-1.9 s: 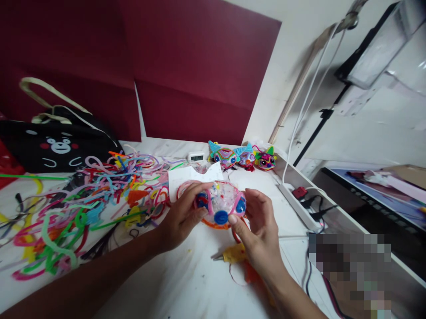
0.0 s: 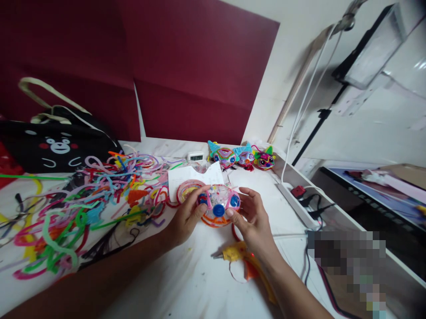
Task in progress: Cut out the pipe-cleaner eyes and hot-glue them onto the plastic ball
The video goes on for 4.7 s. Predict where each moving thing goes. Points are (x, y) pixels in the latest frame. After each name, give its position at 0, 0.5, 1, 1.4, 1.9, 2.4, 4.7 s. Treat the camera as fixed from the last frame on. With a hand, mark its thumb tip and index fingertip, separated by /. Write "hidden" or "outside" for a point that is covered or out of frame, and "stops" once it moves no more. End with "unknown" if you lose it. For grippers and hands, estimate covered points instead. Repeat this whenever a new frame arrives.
clear plastic ball with pipe-cleaner eyes: (218, 202) (218, 202) (219, 202) (219, 203) (219, 204) (213, 195) (219, 203)
yellow hot glue gun: (241, 254) (241, 254) (241, 254) (241, 254) (241, 254) (241, 254) (298, 252)
left hand: (206, 204)/(210, 187) (205, 203)/(210, 187) (205, 206)/(209, 186) (207, 210)/(209, 185) (215, 216)/(206, 177) (213, 214)/(205, 172) (216, 234)/(215, 197)
right hand: (227, 208)/(239, 191) (227, 211)/(238, 191) (217, 221)/(236, 190) (215, 221)/(236, 190) (215, 225)/(237, 188) (263, 255)/(262, 256) (276, 258)/(281, 253)

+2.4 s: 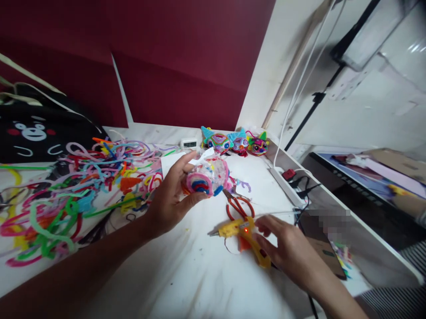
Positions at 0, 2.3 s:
clear plastic ball with pipe-cleaner eyes: (207, 176) (213, 184)
yellow hot glue gun: (242, 230) (288, 226)
left hand: (208, 195)/(198, 153) (211, 213)/(209, 175)
right hand: (254, 230)/(253, 231) (266, 231)/(271, 227)

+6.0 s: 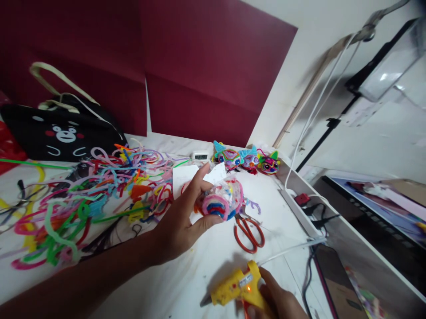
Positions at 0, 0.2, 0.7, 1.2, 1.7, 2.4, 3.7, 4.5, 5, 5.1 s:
clear plastic ball with pipe-cleaner eyes: (221, 199) (221, 201) (225, 211) (226, 216) (226, 219) (223, 212) (217, 201) stops
left hand: (218, 216)/(207, 165) (218, 219)/(209, 167) (220, 225)/(220, 180) (222, 231)/(229, 184) (223, 234)/(227, 182) (224, 227)/(227, 189) (214, 199)/(214, 188) (212, 201)/(214, 192) (211, 198)/(215, 192) (210, 198)/(216, 192)

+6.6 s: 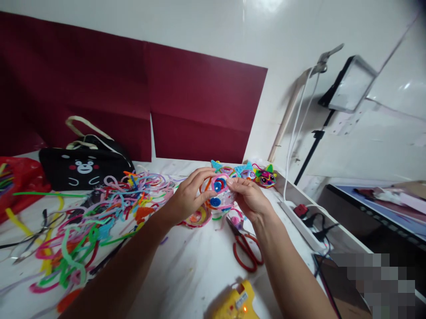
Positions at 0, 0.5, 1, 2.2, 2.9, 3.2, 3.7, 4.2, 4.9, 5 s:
clear plastic ball with pipe-cleaner eyes: (218, 192) (222, 190) (223, 196) (221, 188) (218, 185) (218, 184) (218, 182) (214, 181) stops
left hand: (216, 191)/(218, 177) (215, 199)/(220, 186) (213, 213)/(225, 198) (208, 203)/(214, 201) (205, 196)/(209, 197) (201, 192)/(208, 195) (200, 187)/(208, 192) (198, 184)/(202, 194) stops
right hand: (225, 181)/(227, 186) (232, 184)/(236, 185) (234, 194)/(239, 193) (235, 188)/(241, 190) (231, 184)/(234, 183) (232, 183)/(235, 183) (231, 181)/(233, 183) (225, 185)/(229, 186) stops

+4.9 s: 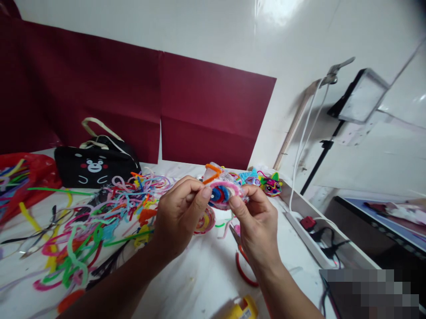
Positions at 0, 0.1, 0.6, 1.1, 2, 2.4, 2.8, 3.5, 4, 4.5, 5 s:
clear plastic ball with pipe-cleaner eyes: (222, 189) (221, 189) (224, 189) (224, 188) (217, 205) (215, 212) (215, 216) (217, 225) (215, 224) stops
left hand: (205, 189)/(207, 203) (205, 189)/(208, 202) (213, 198)/(212, 201) (217, 202)/(211, 201) (209, 194)/(211, 180) (219, 206)/(219, 196) (219, 205)/(215, 210) (217, 217)/(223, 213) (216, 235)/(223, 210) (213, 236)/(222, 208) (213, 233)/(222, 209)
right hand: (230, 196)/(236, 196) (232, 195)/(236, 195) (234, 193)/(238, 192) (236, 191)/(239, 192) (228, 206)/(235, 205) (223, 216)/(231, 214) (217, 220)/(228, 218) (219, 222)/(221, 213) (217, 218)/(220, 212) (218, 215)/(219, 213) (217, 214)/(218, 213)

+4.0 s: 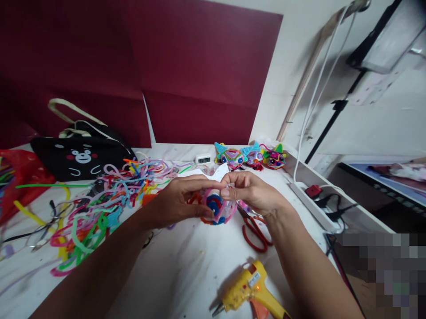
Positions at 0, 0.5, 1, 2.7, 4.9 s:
clear plastic ball with pipe-cleaner eyes: (216, 205) (216, 208) (215, 208) (209, 204) (194, 188)
left hand: (219, 216)/(224, 188) (216, 217)/(223, 187) (216, 214)/(223, 188) (210, 182)/(199, 197) (179, 159)/(173, 179)
right hand: (219, 198)/(222, 191) (219, 195)/(221, 192) (217, 194)/(219, 192) (203, 196)/(212, 192) unknown

